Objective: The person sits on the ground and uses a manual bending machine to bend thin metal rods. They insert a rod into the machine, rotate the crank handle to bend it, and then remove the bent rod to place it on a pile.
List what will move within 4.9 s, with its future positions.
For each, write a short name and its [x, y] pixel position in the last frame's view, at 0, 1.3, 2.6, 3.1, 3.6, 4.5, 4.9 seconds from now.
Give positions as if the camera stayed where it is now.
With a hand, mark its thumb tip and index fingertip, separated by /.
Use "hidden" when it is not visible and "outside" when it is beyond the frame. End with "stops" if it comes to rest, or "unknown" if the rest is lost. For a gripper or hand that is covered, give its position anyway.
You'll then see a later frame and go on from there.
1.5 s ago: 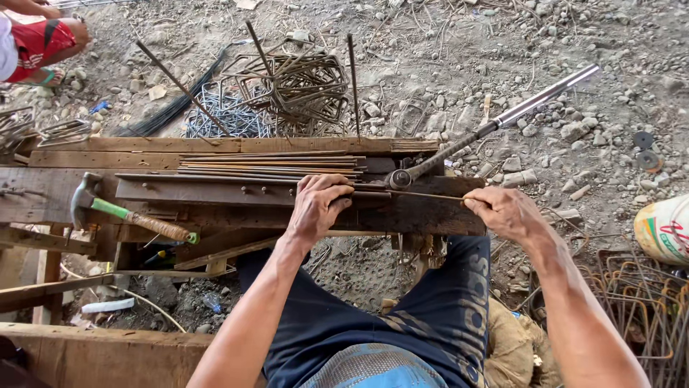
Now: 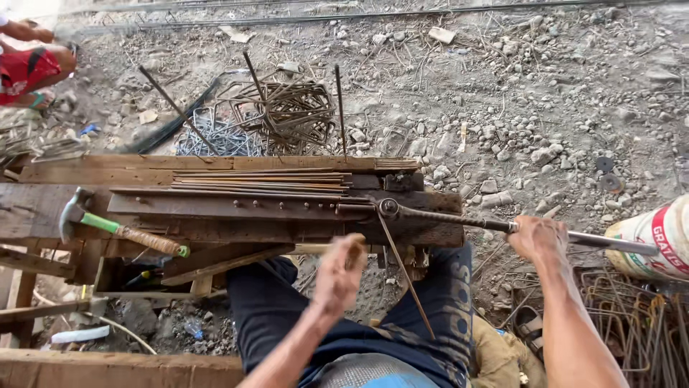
long metal bending lever: [515, 227] [515, 265] [517, 265] [517, 263] [515, 263] [498, 264] [499, 244]
thin metal rod: [401, 264] [372, 267] [375, 263] [358, 258] [343, 261] [363, 243] [377, 209]
left hand: [354, 245]/[357, 240] [378, 309]/[376, 324] [382, 313]/[383, 310] [352, 299]/[362, 287] [363, 319]/[366, 307] [383, 311]/[385, 302] [333, 223]/[328, 202]
right hand: [506, 236]/[518, 241] [494, 263]/[512, 271] [503, 265]/[517, 270] [501, 259]/[516, 270] [493, 261]/[516, 272] [397, 264]/[395, 243] [409, 222]/[400, 216]

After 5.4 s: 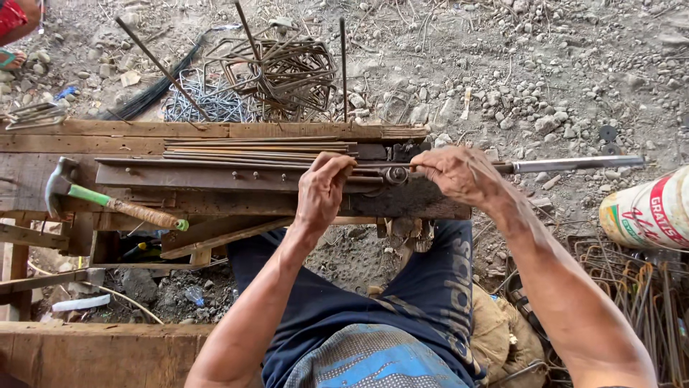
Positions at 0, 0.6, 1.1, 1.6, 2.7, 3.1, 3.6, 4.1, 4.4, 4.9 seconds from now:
long metal bending lever: [512, 168] [487, 114] [487, 114] [487, 114] [488, 120] [518, 160] [522, 239] [523, 239] [525, 229] [525, 226]
thin metal rod: [382, 165] [384, 177] [380, 168] [380, 175] [392, 180] [390, 187] [384, 204] stops
left hand: [350, 165]/[357, 162] [351, 163]/[355, 165] [341, 192]/[338, 177] [344, 210]/[343, 185] [338, 205]/[336, 183] [339, 203]/[337, 181] [390, 251]/[397, 246] [384, 253]/[392, 251] [383, 252]/[390, 254] [351, 215]/[349, 209]
right hand: [416, 167]/[418, 170] [412, 180]/[429, 193] [426, 178]/[427, 182] [423, 179]/[423, 183] [481, 135]/[493, 131] [493, 170]/[516, 168] [499, 241]/[525, 253] [500, 241]/[522, 250] [502, 231]/[523, 236] [509, 228]/[522, 236]

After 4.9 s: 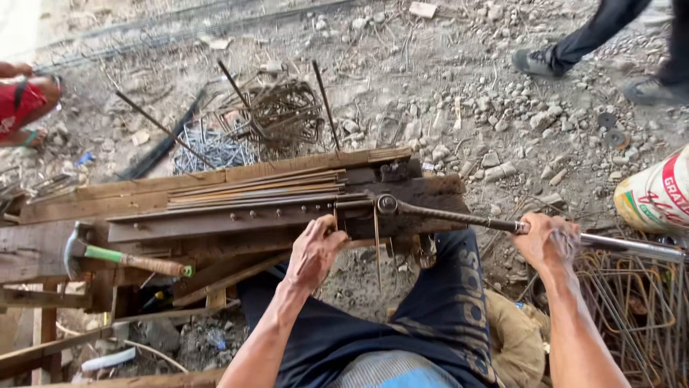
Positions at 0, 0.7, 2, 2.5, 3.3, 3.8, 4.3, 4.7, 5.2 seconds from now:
long metal bending lever: [521, 227] [472, 133] [472, 133] [472, 133] [459, 128] [470, 127] [513, 199] [516, 266] [517, 258]
thin metal rod: [376, 221] [376, 207] [369, 228] [359, 202] [356, 205] [352, 207] [355, 208] stops
left hand: [346, 240]/[343, 234] [355, 237]/[353, 235] [368, 277]/[381, 265] [361, 245]/[372, 227] [366, 242]/[377, 228] [361, 239]/[364, 245] [366, 233]/[366, 245] [367, 234]/[362, 247] [374, 239]/[367, 245]
right hand: [510, 231]/[524, 238] [414, 239]/[398, 246] [411, 236]/[411, 247] [395, 194]/[401, 207] [458, 139]/[455, 138] [473, 135]/[465, 126] [502, 204]/[520, 209] [497, 263]/[517, 269] [496, 256]/[515, 261]

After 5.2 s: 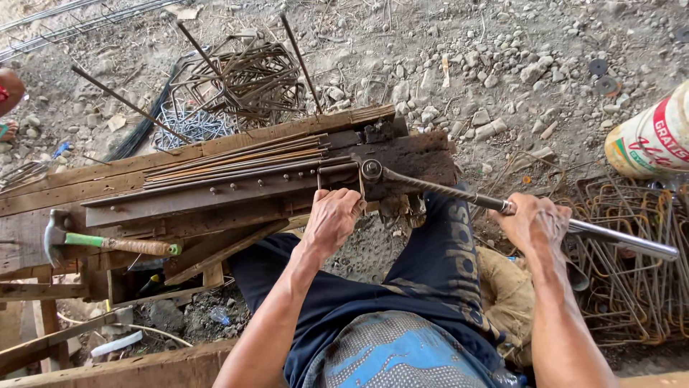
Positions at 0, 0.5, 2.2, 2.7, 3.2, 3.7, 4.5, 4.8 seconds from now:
long metal bending lever: [508, 208] [510, 195] [470, 94] [446, 70] [462, 81] [506, 169] [509, 221] [510, 225]
left hand: [363, 203]/[356, 210] [336, 213]/[332, 192] [361, 209]/[358, 181] [357, 208]/[360, 178] [356, 206]/[361, 179] [363, 203]/[361, 178] [366, 196]/[363, 175] [366, 198]/[364, 180]
right hand: [488, 211]/[507, 214] [497, 199]/[515, 207] [478, 95]/[488, 104] [473, 53]/[481, 52] [457, 74]/[459, 79] [480, 179]/[512, 185] [483, 223]/[508, 235] [493, 226]/[506, 239]

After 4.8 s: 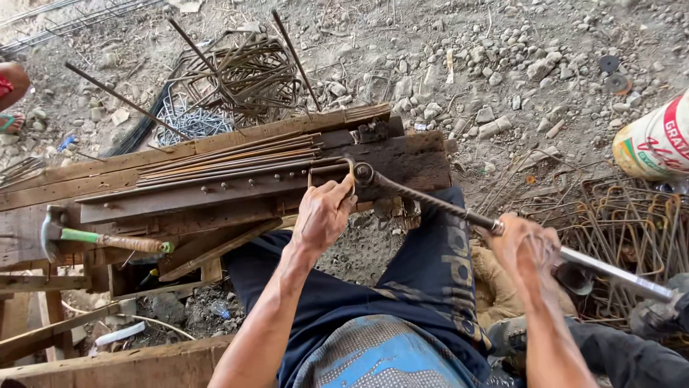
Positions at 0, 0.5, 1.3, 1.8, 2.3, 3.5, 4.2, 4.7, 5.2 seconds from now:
long metal bending lever: [497, 227] [504, 189] [510, 194] [515, 200] [508, 195] [493, 130] [466, 90] [451, 80] [463, 83]
thin metal rod: [331, 178] [335, 167] [86, 142] [85, 160] [92, 158] stops
thin metal rod: hidden hidden hidden hidden [221, 153] [259, 174] [239, 178] [213, 183] [217, 176]
left hand: [355, 196]/[354, 177] [346, 166]/[348, 168] [60, 157]/[59, 160] [98, 164]/[85, 155] [212, 164]/[213, 159] [259, 178]/[258, 172] [256, 176]/[258, 174] [265, 180]/[263, 189] [260, 178]/[258, 186]
right hand: [487, 226]/[499, 239] [491, 187]/[510, 203] [491, 190]/[511, 207] [494, 198]/[510, 200] [491, 194]/[508, 203] [484, 127]/[497, 132] [493, 63]/[493, 73] [451, 68]/[461, 70] [466, 72]/[472, 79]

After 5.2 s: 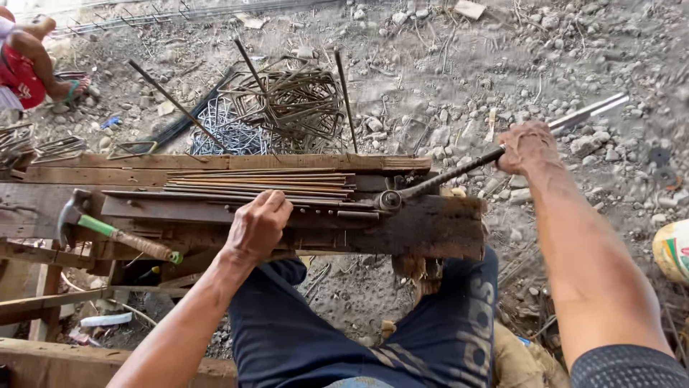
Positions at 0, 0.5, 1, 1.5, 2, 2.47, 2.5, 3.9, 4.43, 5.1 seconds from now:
long metal bending lever: [505, 150] [537, 217] [524, 307] [540, 247] [495, 145] [495, 145] [495, 145] [495, 145] [502, 150] [529, 191]
thin metal rod: [242, 198] [239, 203] [241, 205] [237, 205] [340, 204] [414, 225] [414, 223] [413, 219] [420, 219] [416, 245]
left hand: [284, 208]/[280, 216] [284, 212]/[282, 212] [290, 207]/[281, 207] [286, 207]/[282, 209] [351, 247]/[355, 240] [363, 265]/[364, 251] [355, 262]/[356, 248] [337, 225]/[337, 214] stops
right hand: [511, 141]/[516, 149] [516, 219]/[539, 233] [502, 308]/[531, 325] [517, 251]/[541, 260] [417, 276]/[419, 257] [474, 249]/[467, 245] [475, 245]/[468, 241] [453, 215]/[452, 210] [496, 161]/[495, 153] [512, 196]/[540, 205]

